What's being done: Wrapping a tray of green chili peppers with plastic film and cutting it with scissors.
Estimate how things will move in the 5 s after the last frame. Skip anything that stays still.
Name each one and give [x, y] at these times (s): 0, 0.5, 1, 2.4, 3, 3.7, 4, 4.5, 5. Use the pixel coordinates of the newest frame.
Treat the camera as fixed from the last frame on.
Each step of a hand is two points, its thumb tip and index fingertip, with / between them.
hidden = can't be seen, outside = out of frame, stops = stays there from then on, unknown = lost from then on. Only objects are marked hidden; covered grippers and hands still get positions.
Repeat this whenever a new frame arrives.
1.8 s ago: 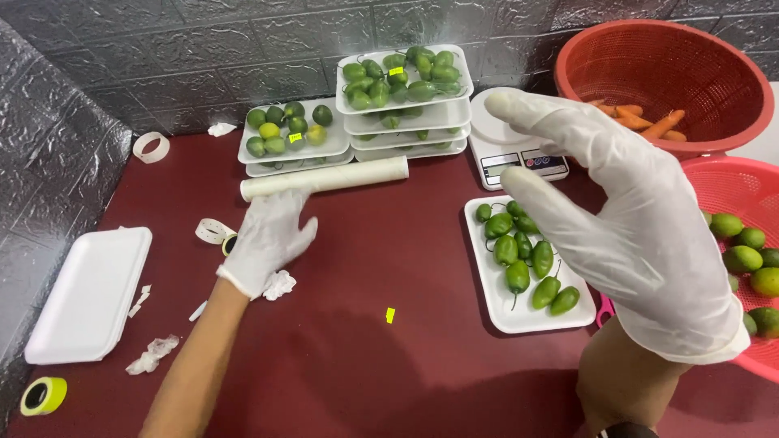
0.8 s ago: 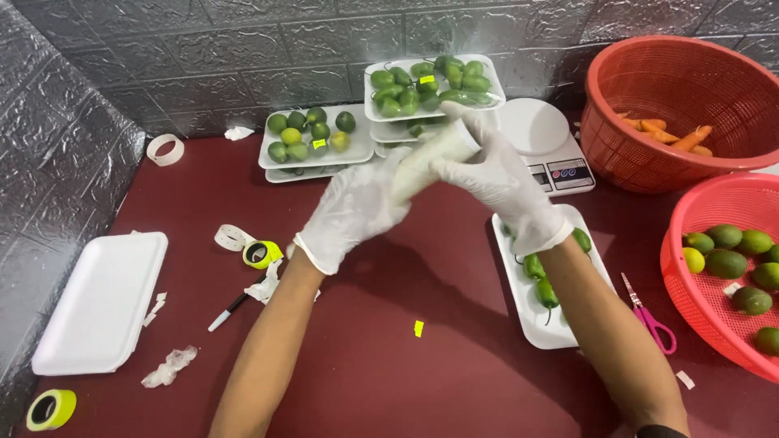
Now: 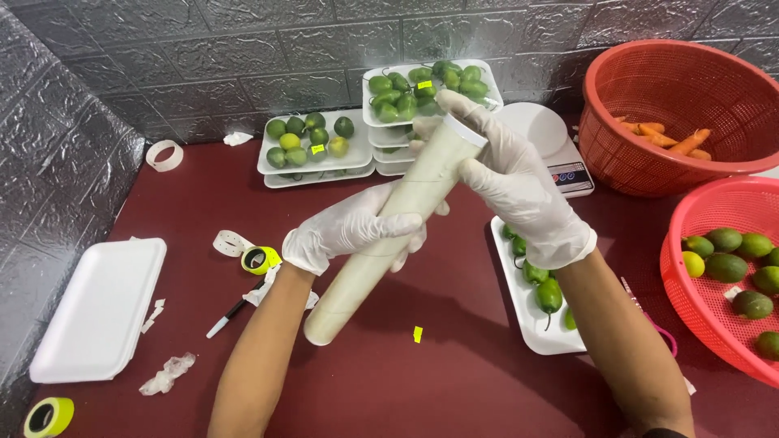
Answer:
roll of clear plastic film: [396, 227] [401, 224] [346, 148] [397, 196] [390, 191] [383, 187] [388, 196] [385, 197] [381, 192]
left hand: [418, 222]/[446, 214] [430, 227]/[434, 211] [391, 216]/[403, 166] [425, 193]/[421, 133] [407, 180]/[416, 142] [418, 171]/[414, 169] [417, 187]/[420, 160] [418, 208]/[417, 157] [418, 199]/[411, 161]
right hand: [453, 157]/[442, 97] [444, 145]/[442, 103] [447, 150]/[432, 125] [467, 131]/[460, 141] [481, 123]/[461, 129] [438, 144]/[436, 140] [450, 135]/[439, 140] [461, 132]/[464, 141] [466, 133]/[446, 139]

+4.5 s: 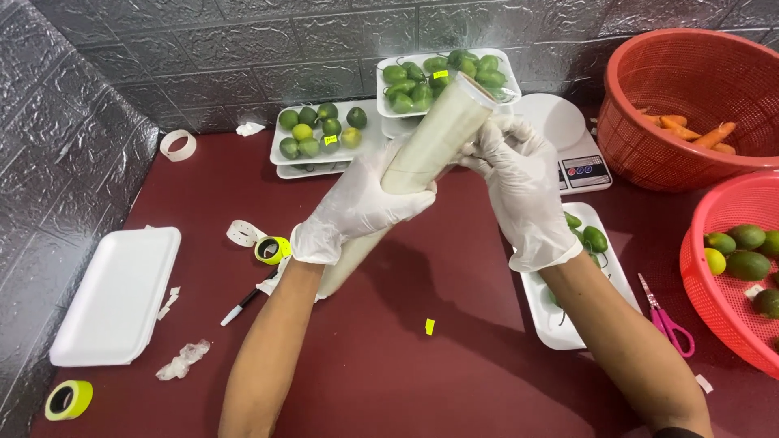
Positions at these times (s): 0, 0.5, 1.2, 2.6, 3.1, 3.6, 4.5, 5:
roll of clear plastic film: [402, 189] [398, 183] [390, 180] [394, 169] [387, 167] [389, 164] [374, 155] [374, 151]
left hand: [436, 199]/[436, 147] [437, 190]/[430, 152] [422, 185]/[413, 155] [430, 158]/[409, 119] [418, 145]/[402, 125] [427, 148]/[406, 122] [400, 130]/[380, 96] [393, 120]/[372, 89]
right hand: [481, 123]/[483, 132] [487, 123]/[465, 129] [437, 153]/[445, 153] [410, 177]/[415, 182] [407, 178]/[407, 184] [391, 200]/[394, 199] [387, 210]/[388, 206] [369, 251]/[377, 224]

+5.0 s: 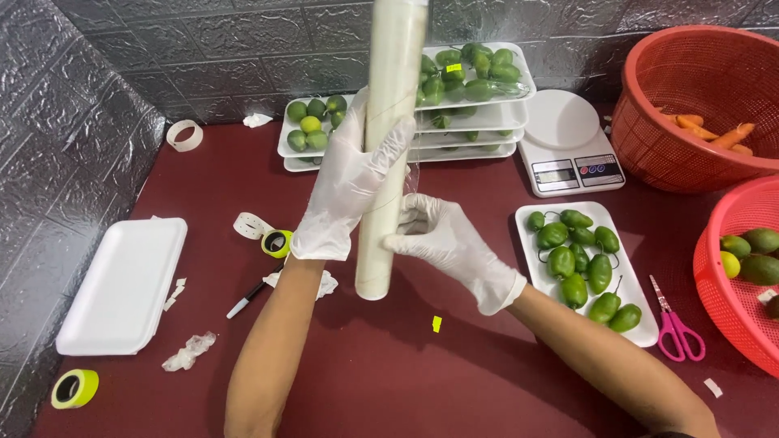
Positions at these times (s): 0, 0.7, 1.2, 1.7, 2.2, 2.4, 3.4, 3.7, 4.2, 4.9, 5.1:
roll of clear plastic film: [387, 146] [387, 141] [376, 141] [361, 138] [359, 141] [355, 138] [346, 133] [342, 142] [379, 160] [410, 182] [409, 186]
left hand: [409, 114]/[387, 82] [412, 121]/[396, 77] [399, 115]/[382, 75] [382, 105]/[373, 79] [381, 103]/[370, 89] [372, 99]/[363, 78] [365, 95]/[352, 71] [356, 93]/[350, 82] [406, 129]/[391, 96] [448, 163]/[443, 140] [449, 159]/[447, 144]
right hand: [379, 247]/[387, 220] [404, 204]/[407, 212] [388, 234]/[388, 216] [391, 231]/[388, 218] [382, 274]/[374, 248] [382, 254]/[375, 243] [375, 268]/[373, 249] [385, 258]/[389, 251] [428, 172]/[404, 170] [480, 129]/[481, 143] [480, 127]/[481, 138]

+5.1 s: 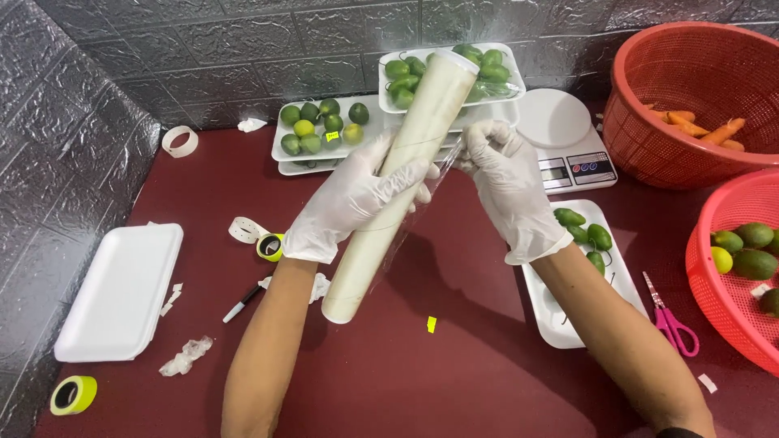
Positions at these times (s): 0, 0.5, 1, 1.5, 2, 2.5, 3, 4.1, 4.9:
roll of clear plastic film: [398, 187] [389, 179] [385, 176] [377, 178] [368, 175] [383, 192] [379, 193] [363, 166] [359, 167]
left hand: [434, 160]/[433, 145] [419, 145]/[414, 130] [403, 129]/[399, 98] [409, 149]/[378, 119] [404, 140]/[393, 120] [432, 160]/[416, 120] [430, 155]/[414, 114] [379, 127]/[377, 80] [382, 128]/[371, 72]
right hand: [469, 127]/[470, 138] [403, 182]/[414, 185] [417, 177]/[424, 180] [418, 173]/[428, 176] [416, 180]/[424, 185] [477, 118]/[447, 126] [463, 127]/[467, 138] [384, 238]/[387, 237] [411, 194]/[416, 198]

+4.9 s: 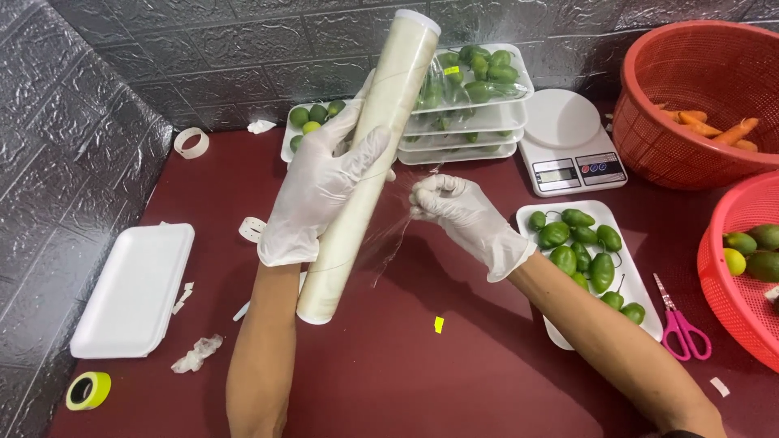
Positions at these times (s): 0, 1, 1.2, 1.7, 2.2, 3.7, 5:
roll of clear plastic film: [366, 169] [380, 172] [397, 178] [415, 178] [421, 185] [410, 178] [399, 163]
left hand: [390, 131]/[379, 75] [404, 135]/[400, 91] [419, 140]/[425, 105] [445, 145]/[434, 109] [461, 152]/[447, 114] [436, 141]/[424, 104] [432, 149]/[395, 118]
right hand: [417, 195]/[423, 199] [496, 125]/[447, 126] [503, 124]/[439, 124] [529, 126]/[467, 131] [527, 133]/[485, 136] [508, 138]/[470, 161] [531, 111]/[518, 132]

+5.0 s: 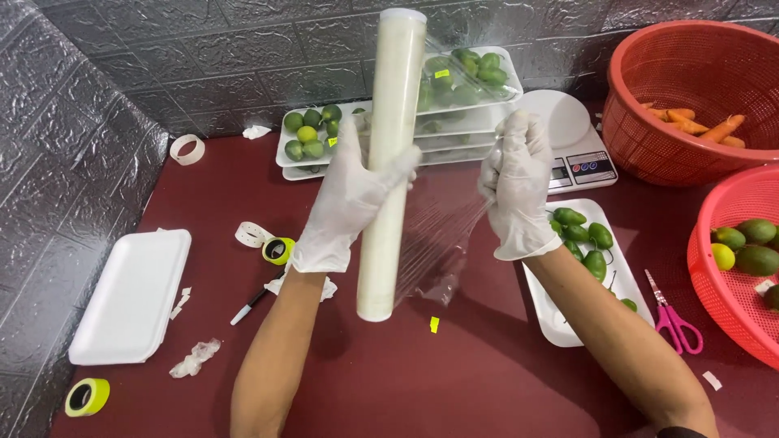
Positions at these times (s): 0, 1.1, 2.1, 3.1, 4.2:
roll of clear plastic film: [389, 165] [349, 151] [354, 286] [345, 296] [343, 294]
left hand: [420, 152]/[384, 122] [379, 137]/[358, 126] [370, 255]/[340, 252] [361, 269]/[333, 261] [371, 270]/[319, 232]
right hand: [517, 112]/[505, 133] [545, 88]/[535, 112] [483, 197]/[480, 210] [411, 322]/[414, 241] [434, 289]/[443, 208]

